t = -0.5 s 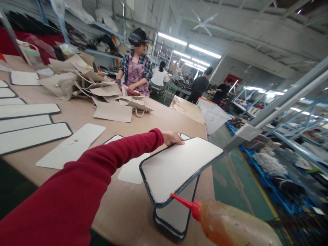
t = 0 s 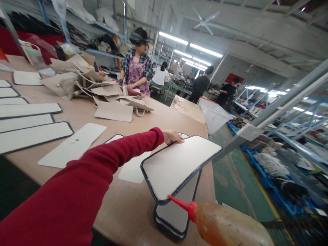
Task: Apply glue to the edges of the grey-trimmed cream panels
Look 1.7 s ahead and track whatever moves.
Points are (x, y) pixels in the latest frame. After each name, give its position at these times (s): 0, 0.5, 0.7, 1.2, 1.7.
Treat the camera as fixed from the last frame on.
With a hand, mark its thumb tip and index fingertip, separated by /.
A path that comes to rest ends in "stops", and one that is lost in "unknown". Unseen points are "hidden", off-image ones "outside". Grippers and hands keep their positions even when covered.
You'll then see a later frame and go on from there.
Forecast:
grey-trimmed cream panel: (178, 166) (177, 171) (179, 176) (181, 181) (180, 177)
amber glue bottle with red nozzle: hidden hidden (241, 188) (242, 194) (240, 205)
left hand: (184, 144)/(185, 143) (186, 147)/(186, 144) (190, 152)/(190, 150) (187, 161)/(194, 160) (186, 156)/(194, 151)

